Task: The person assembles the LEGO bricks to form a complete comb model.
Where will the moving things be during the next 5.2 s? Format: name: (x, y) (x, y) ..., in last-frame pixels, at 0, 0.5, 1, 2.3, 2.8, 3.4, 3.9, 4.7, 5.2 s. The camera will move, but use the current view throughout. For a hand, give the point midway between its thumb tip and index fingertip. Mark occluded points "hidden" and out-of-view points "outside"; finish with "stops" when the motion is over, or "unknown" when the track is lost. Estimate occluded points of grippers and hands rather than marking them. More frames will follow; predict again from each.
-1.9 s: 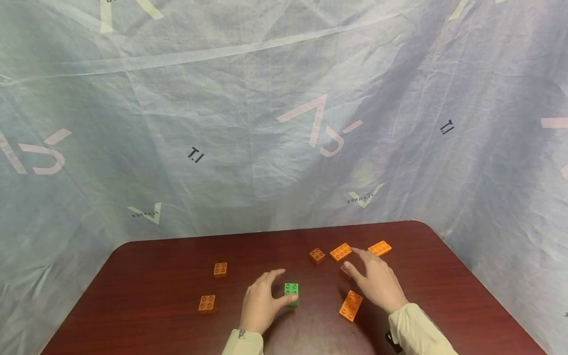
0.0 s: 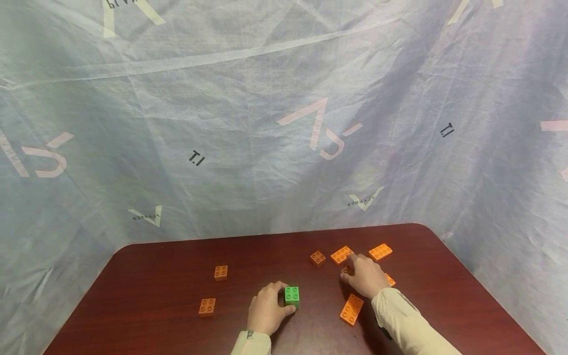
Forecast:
small orange square brick: (347, 271) (346, 271) (346, 271) (322, 265) (312, 269) (301, 277) (296, 284) (292, 288) (292, 289)
right hand: (345, 270) (345, 274) (345, 274) (318, 267) (307, 271) (295, 280) (293, 287) (288, 293) (289, 295)

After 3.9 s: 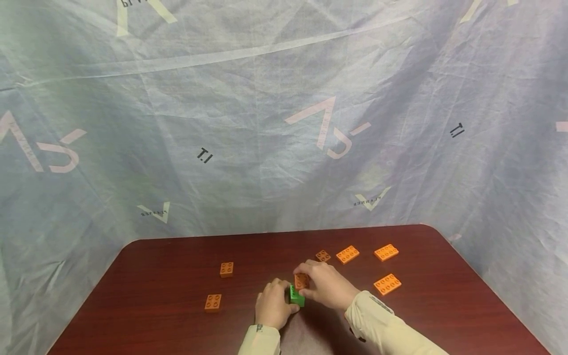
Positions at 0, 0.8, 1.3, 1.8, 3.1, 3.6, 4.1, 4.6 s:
right hand: (298, 285) (293, 291) (294, 293) (294, 293) (292, 294) (294, 292) (306, 285) (321, 281)

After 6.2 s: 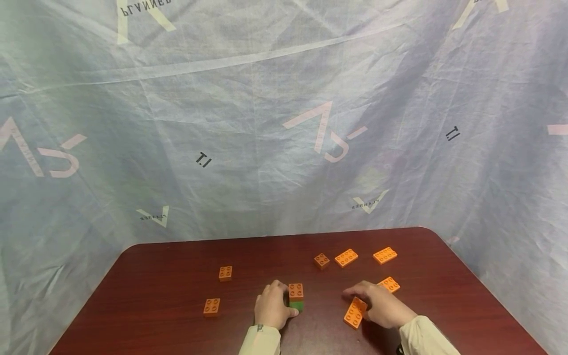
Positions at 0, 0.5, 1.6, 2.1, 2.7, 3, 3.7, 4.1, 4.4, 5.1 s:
flat orange rectangular brick: (356, 312) (352, 310) (348, 302) (344, 294) (337, 289) (334, 285) (323, 281) (316, 280) (312, 280) (303, 284)
right hand: (357, 308) (353, 316) (346, 306) (342, 299) (336, 293) (332, 289) (323, 283) (317, 281) (313, 281) (303, 286)

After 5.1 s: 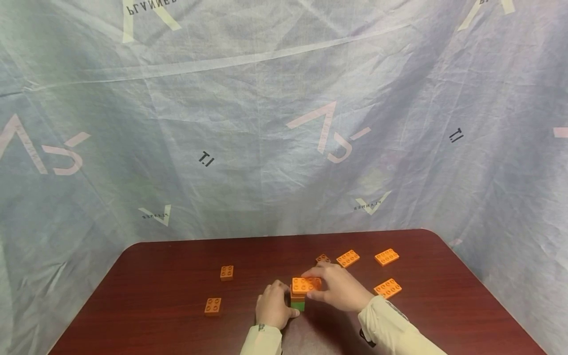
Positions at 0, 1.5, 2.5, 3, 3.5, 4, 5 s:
right hand: (305, 287) (303, 291) (303, 292) (303, 291) (302, 292) (311, 296) (328, 272)

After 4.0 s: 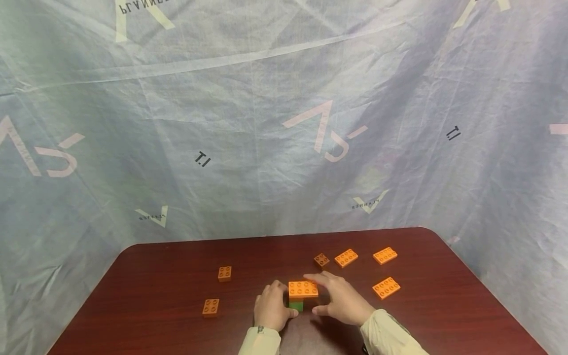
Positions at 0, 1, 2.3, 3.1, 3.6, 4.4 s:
right hand: (309, 296) (327, 271) (321, 260) (320, 262) stops

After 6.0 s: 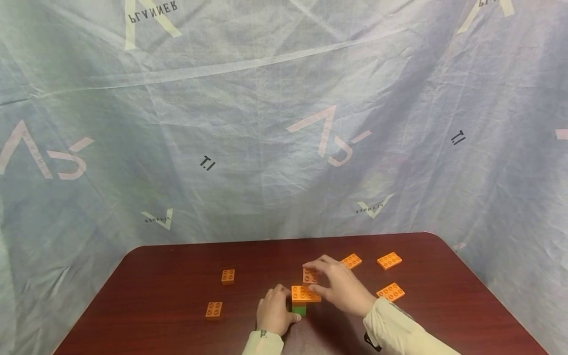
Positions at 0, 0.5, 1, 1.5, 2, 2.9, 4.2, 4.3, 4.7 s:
small orange square brick: (310, 276) (299, 284) (299, 287) stops
right hand: (306, 278) (296, 288) (296, 290) (296, 292) stops

